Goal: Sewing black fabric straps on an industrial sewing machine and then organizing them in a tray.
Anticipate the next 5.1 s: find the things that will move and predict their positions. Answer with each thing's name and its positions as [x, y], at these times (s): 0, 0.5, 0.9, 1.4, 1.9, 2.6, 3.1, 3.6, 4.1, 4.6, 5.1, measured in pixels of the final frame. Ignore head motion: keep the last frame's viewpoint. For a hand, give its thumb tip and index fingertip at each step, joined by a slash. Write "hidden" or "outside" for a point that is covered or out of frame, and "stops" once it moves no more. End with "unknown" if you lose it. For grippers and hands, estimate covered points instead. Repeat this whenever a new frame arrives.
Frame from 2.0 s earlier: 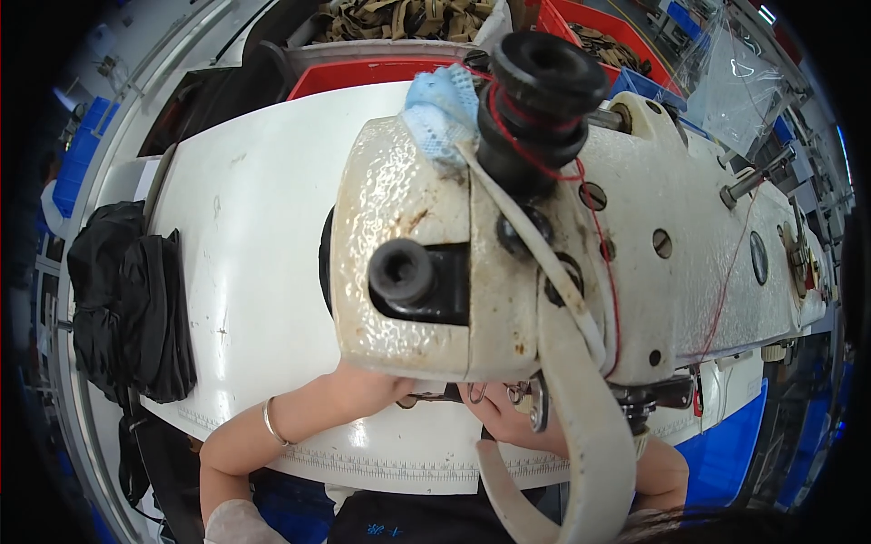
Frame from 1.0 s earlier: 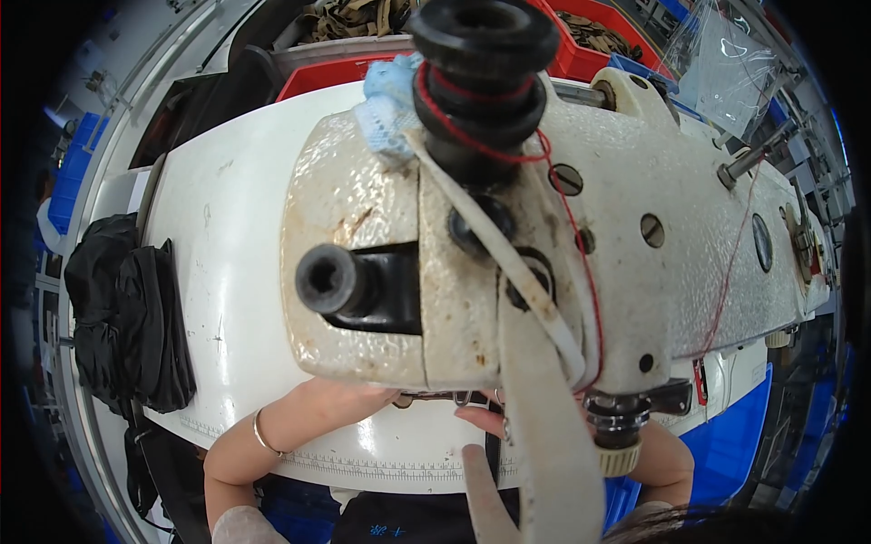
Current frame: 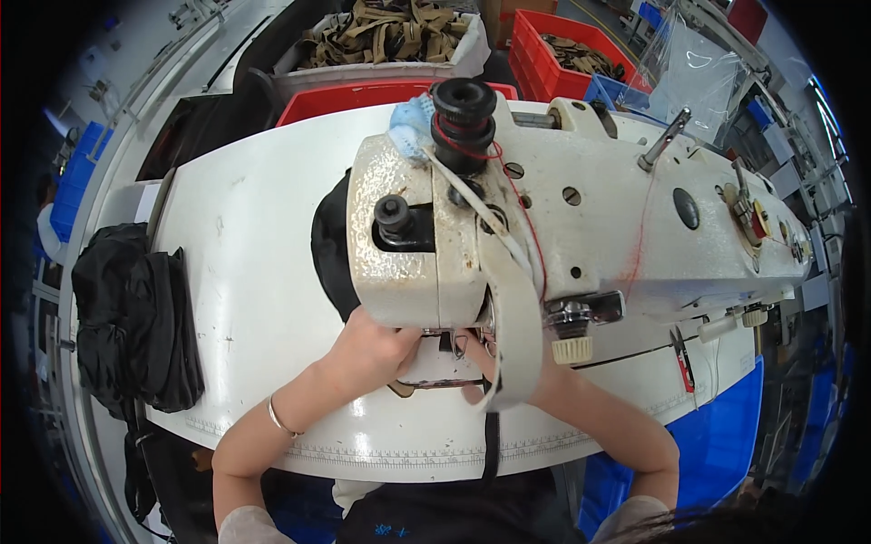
black fabric pouch with zipper and gray stripe: [332, 245] [342, 426] [336, 422] [296, 354] [307, 398] [321, 293] [324, 291] [324, 305] [316, 328] [310, 311] [338, 304]
left hand: [411, 349]/[421, 333] [380, 420]/[385, 402] [345, 394]/[353, 384] [374, 404]/[363, 362] [400, 378]/[398, 344] [426, 285]/[441, 256] [444, 286]/[453, 246] [312, 394]/[309, 364] [245, 329]/[257, 305] [252, 295]/[260, 271] [366, 375]/[361, 345]
right hand: [473, 359]/[454, 336] [448, 458]/[436, 448] [427, 440]/[434, 436] [406, 356]/[394, 378] [427, 404]/[410, 375] [469, 356]/[449, 334] [476, 372]/[453, 359] [459, 488]/[425, 463] [375, 335]/[376, 315] [383, 354]/[375, 337] [386, 367]/[391, 351]

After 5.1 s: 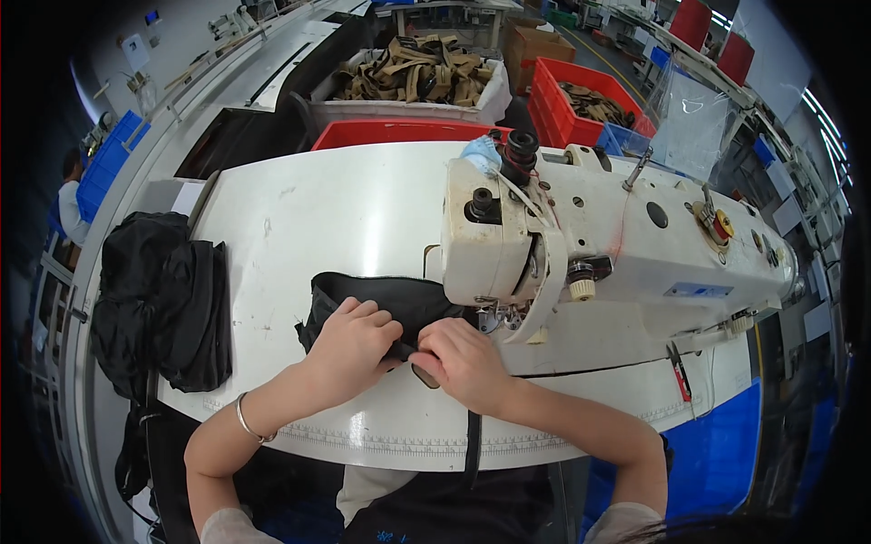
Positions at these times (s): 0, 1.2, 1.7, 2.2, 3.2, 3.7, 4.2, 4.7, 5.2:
black fabric pouch with zipper and gray stripe: [378, 302] [349, 320] [334, 321] [316, 329] [316, 335] [314, 338] [332, 337] [335, 343] [342, 313]
left hand: [396, 369]/[394, 340] [427, 361]/[442, 338] [412, 373]/[431, 349] [416, 381]/[439, 355] [433, 353]/[462, 327] [433, 356]/[462, 335] [436, 382]/[452, 359] [438, 379]/[456, 354] [440, 359]/[458, 342]
right hand: [416, 361]/[423, 345] [480, 379]/[464, 354] [489, 378]/[477, 358] [482, 385]/[475, 369] [470, 384]/[474, 372] [470, 402]/[474, 388] [486, 376]/[469, 358] [478, 398]/[459, 374] [491, 381]/[483, 367]

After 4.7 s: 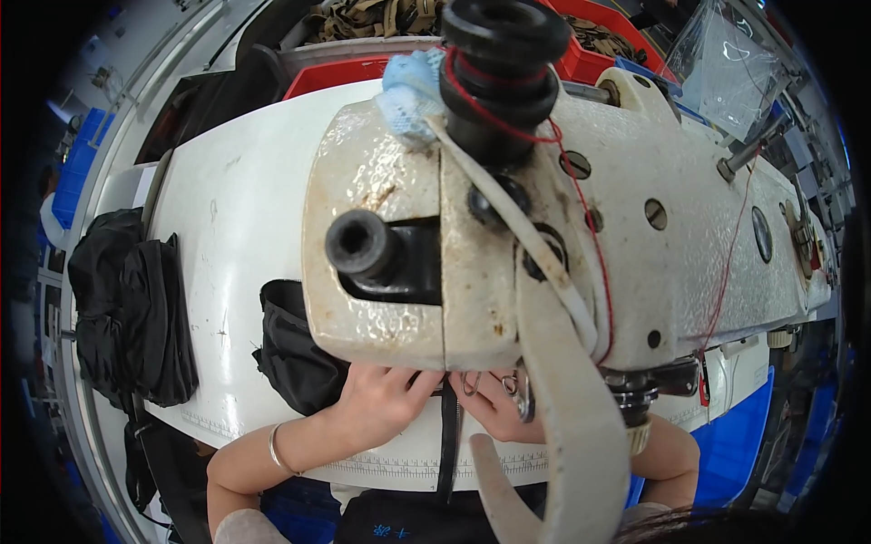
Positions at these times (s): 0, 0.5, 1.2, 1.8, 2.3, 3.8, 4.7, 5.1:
black fabric pouch with zipper and gray stripe: [294, 351] [305, 307] [309, 308] [314, 312] [308, 301] [295, 352] [319, 304] [386, 375]
left hand: [422, 385]/[441, 359] [425, 356]/[445, 338] [420, 364]/[443, 344] [432, 368]/[447, 350] [418, 356]/[423, 347] [424, 400]/[446, 375] [422, 353]/[436, 346] [411, 483]/[409, 476]
right hand: [471, 404]/[446, 381] [488, 377]/[479, 361] [479, 404]/[468, 375] [480, 381]/[469, 357] [499, 375]/[499, 368] [468, 414]/[439, 394] [475, 392]/[466, 371] [484, 469]/[468, 450]

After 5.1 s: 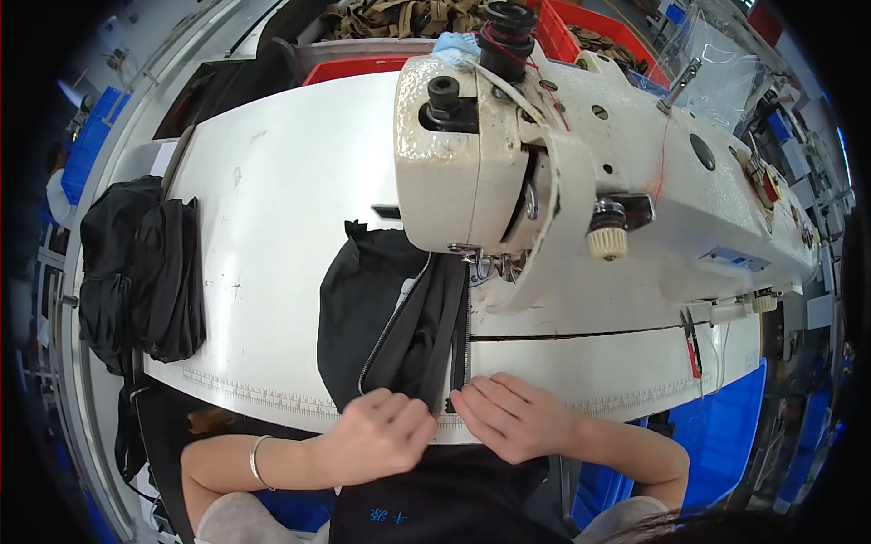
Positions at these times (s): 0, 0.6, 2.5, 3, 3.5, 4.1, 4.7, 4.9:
black fabric pouch with zipper and gray stripe: [391, 324] [394, 323] hidden hidden hidden hidden hidden [351, 309]
left hand: [410, 434]/[408, 426] [401, 416]/[423, 402] [425, 338]/[447, 323] [422, 331]/[446, 312] [420, 340]/[444, 322] [410, 336]/[433, 319] [414, 338]/[436, 323] [420, 337]/[446, 318]
right hand: [481, 422]/[466, 399] [478, 418]/[467, 402] [489, 338]/[486, 331] [484, 344]/[481, 333] [485, 346]/[478, 328] [475, 346]/[472, 330] [495, 298]/[481, 303] [494, 322]/[481, 309]

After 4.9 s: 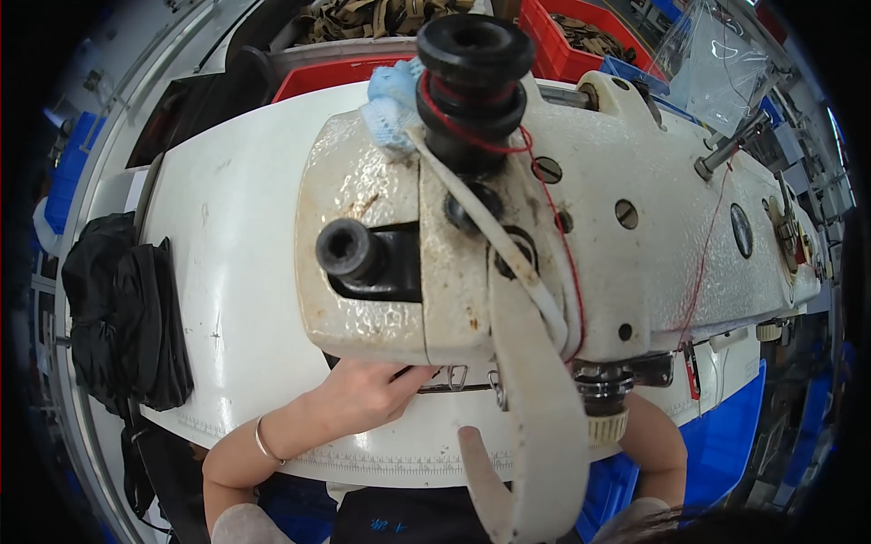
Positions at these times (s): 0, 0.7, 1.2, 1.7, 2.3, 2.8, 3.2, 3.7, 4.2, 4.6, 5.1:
black fabric pouch with zipper and gray stripe: [332, 359] [341, 229] [332, 411] [470, 454] [529, 469] [507, 391] [500, 489] [670, 483] [633, 432] hidden hidden
left hand: [407, 383]/[433, 365] [416, 332]/[429, 307] [407, 438]/[396, 417] [404, 451]/[392, 432] [382, 445]/[393, 430] [359, 450]/[383, 441] [401, 458]/[429, 393] [505, 471]/[519, 449] [497, 489]/[512, 475] outside unknown
right hand: [485, 363]/[471, 347] [482, 365]/[472, 353] [433, 459]/[434, 439] [528, 428]/[551, 421] [610, 434]/[617, 425] [472, 489]/[490, 457] [500, 525]/[499, 504] [640, 494]/[665, 475] [602, 466]/[634, 436] [688, 471]/[704, 449] [409, 451]/[391, 433]

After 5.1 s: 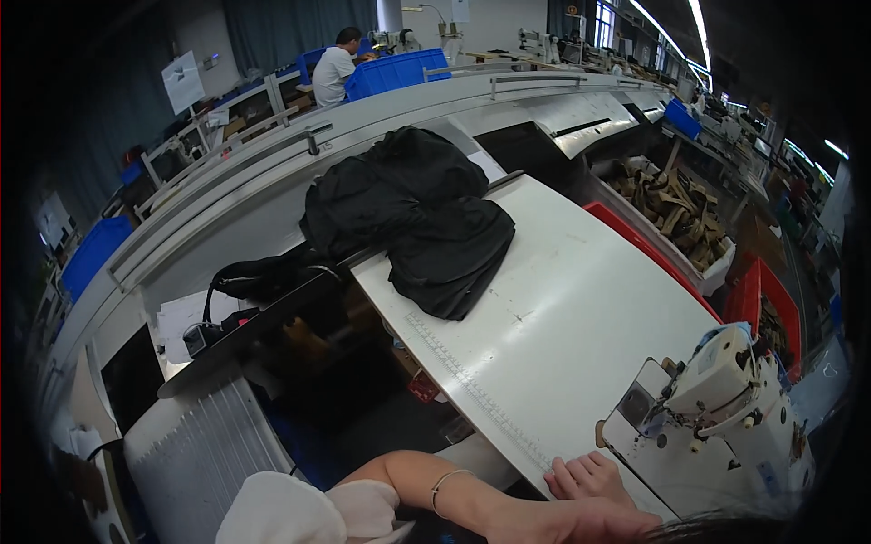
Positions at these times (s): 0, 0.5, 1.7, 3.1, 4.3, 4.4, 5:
black fabric pouch piece: [449, 256] [449, 256] [563, 377] [592, 419] [613, 409] [613, 409] hidden
left hand: outside [403, 291]/[404, 282] [587, 439]/[591, 420] [652, 382]/[662, 372] [156, 451]/[166, 445] [180, 499]/[182, 494] outside
right hand: [550, 482]/[560, 462] [476, 342]/[480, 320] [494, 471]/[500, 449] [584, 487]/[590, 454] [391, 486]/[367, 469] [338, 491]/[311, 477] [299, 532]/[260, 507]

